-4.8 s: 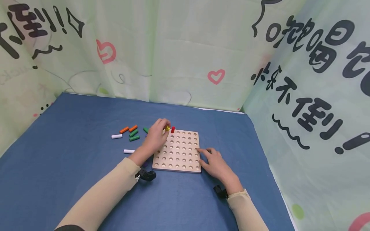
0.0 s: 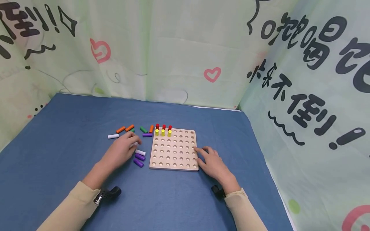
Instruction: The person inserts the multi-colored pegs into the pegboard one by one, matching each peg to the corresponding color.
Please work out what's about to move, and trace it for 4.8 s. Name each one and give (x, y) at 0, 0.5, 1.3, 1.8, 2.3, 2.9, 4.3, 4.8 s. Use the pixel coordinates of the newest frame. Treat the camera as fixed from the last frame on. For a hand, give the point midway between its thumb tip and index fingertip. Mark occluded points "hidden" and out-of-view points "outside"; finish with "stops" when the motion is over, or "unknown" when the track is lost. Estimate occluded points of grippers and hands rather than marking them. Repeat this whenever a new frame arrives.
white peg: (134, 144) hidden hidden hidden hidden (157, 137) stops
left hand: (146, 145) (156, 139) (163, 135) (164, 136) (162, 138) (150, 133) (124, 134) (125, 138)

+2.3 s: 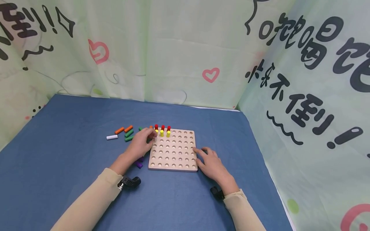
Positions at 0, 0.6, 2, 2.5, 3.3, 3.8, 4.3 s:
white peg: (112, 137) (112, 137) (115, 137) (119, 136) (126, 134) (135, 132) (145, 131)
left hand: (161, 139) (149, 134) (123, 135) (124, 139) (134, 134) (144, 133) (155, 132)

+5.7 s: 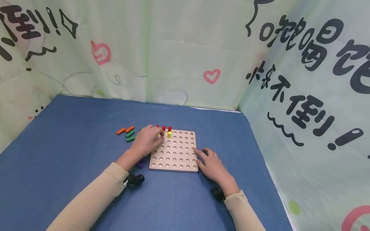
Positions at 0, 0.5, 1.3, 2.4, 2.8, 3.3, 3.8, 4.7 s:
left hand: (169, 137) (169, 138) (169, 138) (168, 138) (165, 137) (155, 140) (149, 154) (150, 155)

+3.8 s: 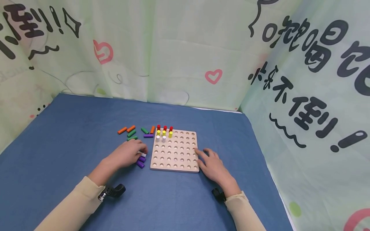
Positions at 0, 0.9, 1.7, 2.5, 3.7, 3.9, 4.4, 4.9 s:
white peg: (143, 154) (143, 154) (154, 146) (167, 137) hidden hidden (171, 139) (171, 139)
left hand: (150, 153) (151, 154) (164, 149) (176, 137) (177, 137) (177, 137) (173, 138) (159, 145)

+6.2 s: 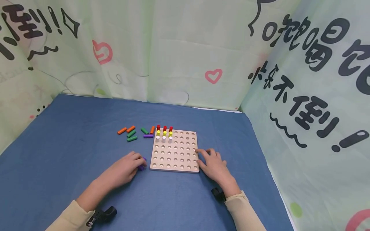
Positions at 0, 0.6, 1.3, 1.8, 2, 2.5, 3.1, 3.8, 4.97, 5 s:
purple peg: (141, 167) (143, 163) (145, 158) (152, 150) (155, 147) (157, 144) stops
left hand: (148, 166) (150, 165) (155, 158) (158, 147) (160, 145) (162, 143) (162, 143) (162, 143) (157, 148) (157, 148)

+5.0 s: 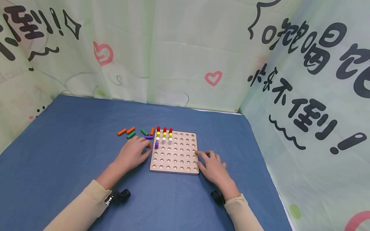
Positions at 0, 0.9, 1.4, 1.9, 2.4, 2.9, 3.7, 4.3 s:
purple peg: hidden (143, 161) (145, 159) (146, 155) (151, 152) (156, 151) (162, 146) (162, 146)
left hand: (156, 149) (150, 160) (151, 159) (154, 156) (160, 153) (162, 150) (166, 146) (167, 146)

